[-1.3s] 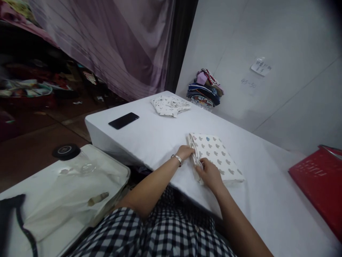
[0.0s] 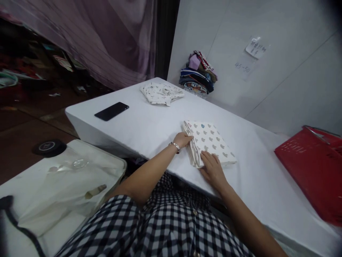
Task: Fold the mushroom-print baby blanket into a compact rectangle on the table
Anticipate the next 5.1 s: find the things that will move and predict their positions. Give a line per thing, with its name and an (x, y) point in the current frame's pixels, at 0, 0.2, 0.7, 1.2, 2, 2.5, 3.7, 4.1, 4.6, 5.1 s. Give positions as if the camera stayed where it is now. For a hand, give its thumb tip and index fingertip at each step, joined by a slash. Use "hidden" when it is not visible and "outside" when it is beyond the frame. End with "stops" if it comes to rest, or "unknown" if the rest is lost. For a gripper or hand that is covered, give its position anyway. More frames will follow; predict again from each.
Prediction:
mushroom-print baby blanket: (208, 143) (209, 142) (207, 141) (208, 143) (205, 145) (207, 144) (196, 133) stops
left hand: (194, 137)/(190, 142) (194, 135)/(193, 138) (190, 140)/(189, 142) (183, 125)/(182, 126) (192, 126)/(185, 118) (194, 129)/(187, 126) (190, 130)/(186, 122) (191, 131)/(186, 123) (190, 130)/(186, 123) (193, 129)/(189, 120)
right hand: (201, 167)/(200, 155) (206, 162)/(203, 152) (201, 165)/(197, 155) (201, 168)/(198, 153) (225, 146)/(222, 141) (226, 145)/(223, 146) (207, 157)/(215, 145) (210, 158)/(212, 146) (209, 157)/(212, 144) (210, 159)/(210, 143)

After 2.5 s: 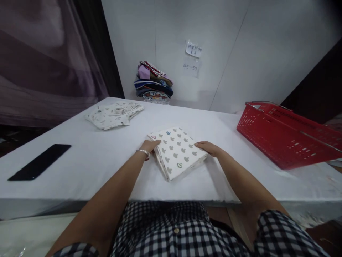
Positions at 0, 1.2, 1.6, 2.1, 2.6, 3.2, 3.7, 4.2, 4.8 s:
mushroom-print baby blanket: (178, 151) (163, 145) (163, 145) (163, 146) (163, 145) (164, 147) stops
right hand: (194, 145)/(194, 146) (180, 166)/(184, 150) (185, 165)/(183, 151) (184, 164)/(182, 150) (184, 166)/(180, 150) (174, 127)/(175, 123) (173, 129)/(171, 126) (177, 130)/(176, 127) (164, 139)/(168, 131)

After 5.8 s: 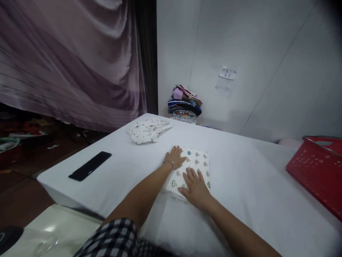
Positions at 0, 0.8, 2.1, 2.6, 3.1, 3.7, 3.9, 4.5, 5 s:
mushroom-print baby blanket: (189, 172) (187, 174) (191, 177) (190, 182) (190, 180) (189, 181) (189, 182) (188, 181) (187, 179)
left hand: (186, 158)/(182, 150) (173, 170)/(169, 162) (175, 175)/(174, 180) (170, 181)/(172, 187) (170, 194)/(168, 187) (172, 205)/(170, 190) (171, 206)/(169, 191) (169, 206)/(168, 189) (169, 191)/(166, 183)
right hand: (180, 186)/(184, 172) (201, 186)/(203, 174) (178, 193)/(178, 176) (176, 212)/(176, 190) (176, 207)/(173, 195) (180, 202)/(174, 196) (178, 211)/(173, 197) (172, 212)/(168, 201) (195, 187)/(193, 177)

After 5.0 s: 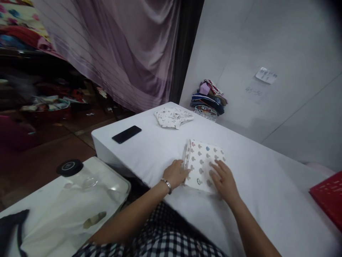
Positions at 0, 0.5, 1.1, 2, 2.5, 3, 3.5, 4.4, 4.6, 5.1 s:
left hand: (188, 170)/(185, 164) (193, 158)/(189, 158) (194, 151)/(189, 154) (193, 143)/(188, 144) (201, 172)/(198, 159) (192, 162)/(188, 153) (191, 160)/(184, 150) (194, 159)/(192, 158) stops
right hand: (212, 173)/(211, 166) (212, 173)/(215, 166) (209, 160)/(212, 152) (208, 153)/(211, 148) (212, 175)/(216, 166) (229, 173)/(227, 171) (226, 163)/(218, 166) (241, 196)/(236, 195) (234, 206)/(233, 208) (243, 219)/(247, 227)

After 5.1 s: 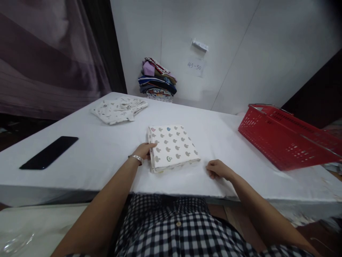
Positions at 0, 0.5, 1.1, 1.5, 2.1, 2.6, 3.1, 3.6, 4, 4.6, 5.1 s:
mushroom-print baby blanket: (172, 148) (172, 148) (177, 147) (183, 146) (193, 154) (189, 158) (188, 147) (177, 148) stops
left hand: (157, 145)/(156, 145) (156, 145)/(156, 147) (163, 143)/(160, 143) (181, 144)/(174, 140) (190, 144)/(183, 142) (176, 150)/(173, 152) (172, 145)/(166, 144) (162, 145)/(165, 149) (165, 148)/(164, 150) (167, 148)/(165, 149) (166, 151)/(165, 151)
right hand: (206, 168)/(209, 172) (194, 143)/(193, 144) (187, 140)/(188, 140) (189, 141)/(188, 138) (193, 146)/(191, 137) (199, 145)/(196, 142) (200, 141)/(203, 132) (177, 142)/(176, 139) (163, 151)/(165, 140) (169, 147)/(168, 138) (171, 147)/(167, 141)

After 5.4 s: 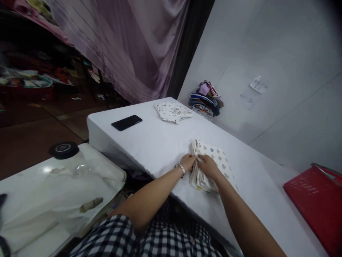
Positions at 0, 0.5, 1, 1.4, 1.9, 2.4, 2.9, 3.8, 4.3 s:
left hand: (198, 157)/(196, 159) (204, 153)/(194, 155) (196, 146)/(195, 146) (197, 146)/(197, 147) (194, 140)/(195, 143) (197, 140)/(193, 146) (201, 156)/(195, 159) (199, 166)/(194, 170) (202, 163)/(197, 165)
right hand: (199, 163)/(197, 155) (228, 161)/(229, 159) unknown

